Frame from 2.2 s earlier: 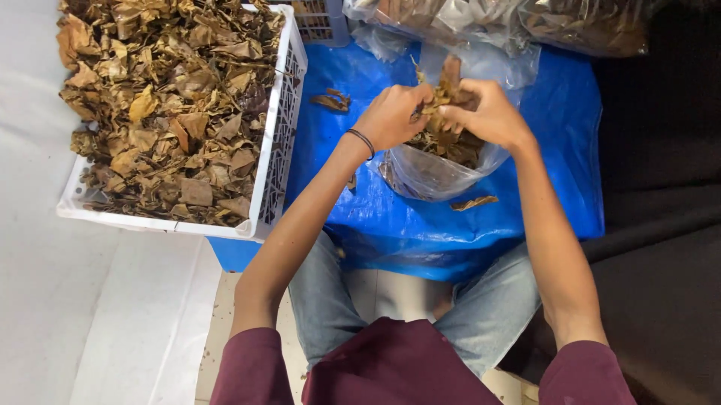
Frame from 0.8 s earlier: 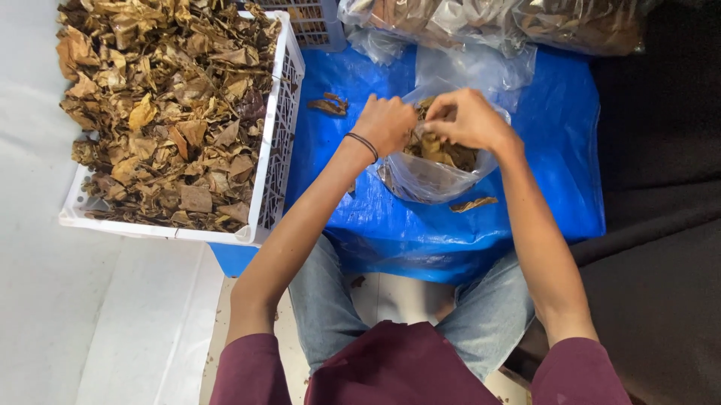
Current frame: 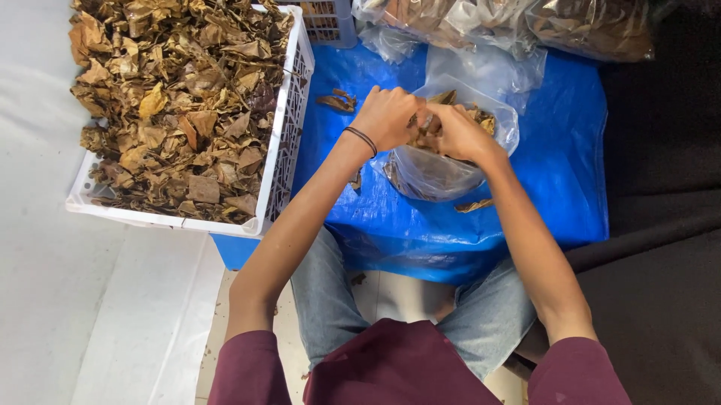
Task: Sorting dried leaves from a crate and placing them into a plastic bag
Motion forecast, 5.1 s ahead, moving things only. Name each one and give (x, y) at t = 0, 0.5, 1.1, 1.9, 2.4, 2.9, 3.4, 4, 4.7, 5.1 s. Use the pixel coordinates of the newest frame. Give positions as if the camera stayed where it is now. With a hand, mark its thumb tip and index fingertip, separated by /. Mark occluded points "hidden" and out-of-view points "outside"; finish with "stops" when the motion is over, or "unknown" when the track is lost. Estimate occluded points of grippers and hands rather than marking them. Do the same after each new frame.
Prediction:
handful of dried leaves: hidden hidden hidden (116, 107) (69, 74) (112, 40) (313, 30) (455, 111) (456, 139) (455, 143)
left hand: (414, 129)/(411, 120) (367, 100)/(369, 95) (173, 93)/(170, 85) (89, 113)/(85, 107) (56, 79)/(45, 75) (92, 36)/(96, 46) (291, 9)/(288, 4) (437, 124)/(441, 105) (444, 152)/(448, 123) (444, 155)/(445, 131)
right hand: (426, 142)/(423, 131) (429, 111)/(425, 106) (231, 90)/(214, 73) (144, 103)/(114, 84) (71, 82)/(70, 50) (112, 31)/(125, 24) unknown

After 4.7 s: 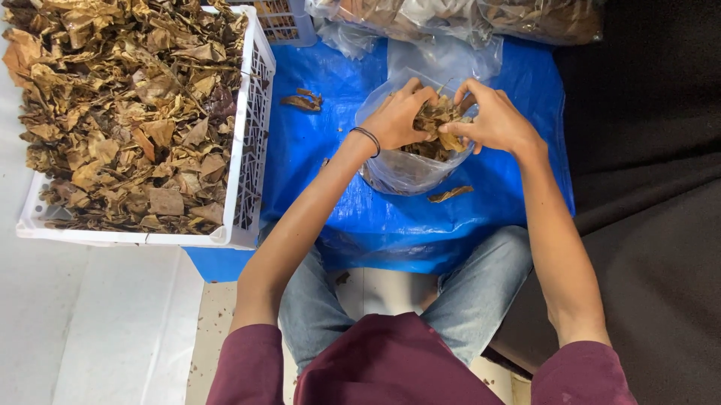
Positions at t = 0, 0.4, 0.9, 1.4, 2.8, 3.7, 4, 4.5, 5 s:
left hand: (429, 133)/(431, 104) (429, 136)/(429, 112) (430, 138)/(435, 130) (426, 134)/(433, 130) (443, 166)/(445, 151) (457, 134)/(447, 131) (450, 161)/(455, 143) (452, 160)/(453, 148) (437, 137)/(448, 131)
right hand: (447, 127)/(458, 105) (454, 128)/(452, 118) (464, 135)/(457, 123) (468, 137)/(461, 117) (469, 123)/(465, 125) (475, 123)/(473, 124) (475, 125)/(473, 123) (479, 124)/(476, 125) (471, 99)/(473, 91)

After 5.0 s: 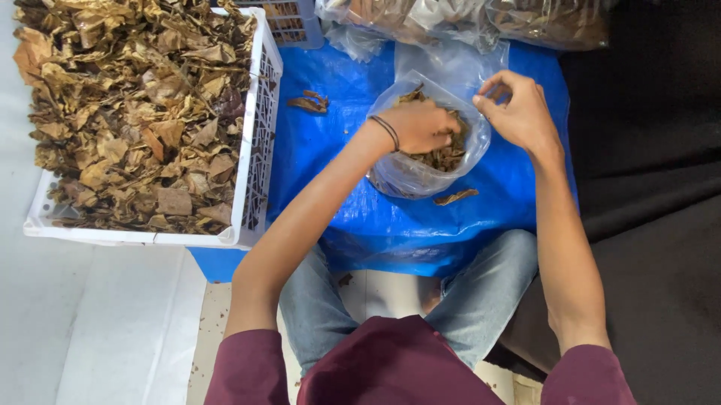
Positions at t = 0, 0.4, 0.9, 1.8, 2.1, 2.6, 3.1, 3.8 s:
handful of dried leaves: hidden hidden hidden hidden (128, 159) (122, 138) (95, 80) (376, 69)
left hand: (444, 140)/(454, 134) (343, 84)/(354, 72) (97, 124)/(94, 106) (125, 170)/(125, 158) (130, 177)/(120, 158) (121, 170)/(113, 153) (78, 99)/(60, 80) (365, 92)/(363, 80)
right hand: (478, 103)/(481, 95) (388, 70)/(386, 64) (167, 107)/(150, 87) (117, 120)/(99, 120) (161, 169)/(121, 146) (138, 126)/(119, 126) (117, 66)/(111, 43) (390, 69)/(388, 48)

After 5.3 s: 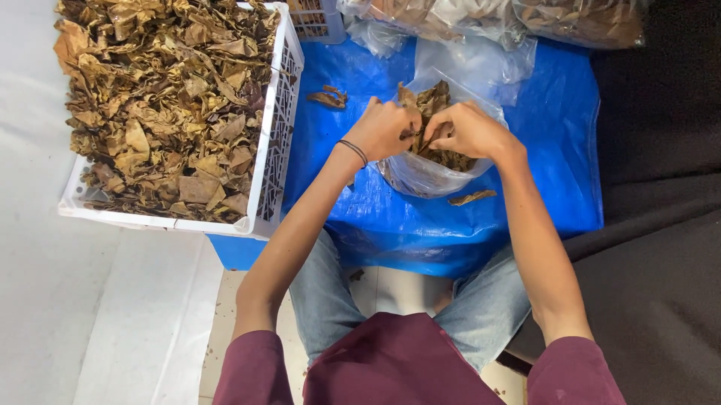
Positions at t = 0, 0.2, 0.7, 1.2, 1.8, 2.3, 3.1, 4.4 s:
handful of dried leaves: hidden hidden hidden hidden hidden hidden (142, 129) (123, 109)
left hand: (414, 136)/(404, 137) (412, 140)/(414, 140) (403, 124)/(409, 126) (310, 96)/(315, 92) (139, 135)/(103, 108) (104, 153)/(102, 133) (133, 150)/(111, 130) (135, 125)/(113, 102)
right hand: (438, 146)/(430, 140) (435, 145)/(426, 142) (435, 135)/(422, 120) (372, 73)/(360, 57) (196, 121)/(189, 76) (192, 112)/(175, 106) (165, 104)/(147, 102) (135, 101)/(123, 96)

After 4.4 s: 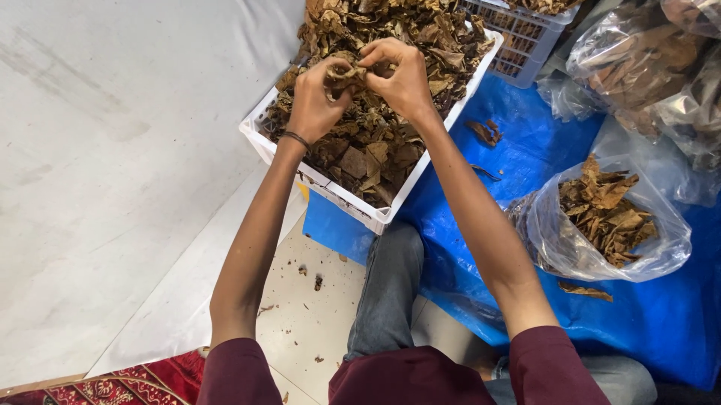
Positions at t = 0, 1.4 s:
handful of dried leaves: (354, 75) (663, 204)
left hand: (351, 92)/(352, 66) (651, 212)/(660, 198)
right hand: (366, 73)/(363, 66) (674, 218)/(684, 209)

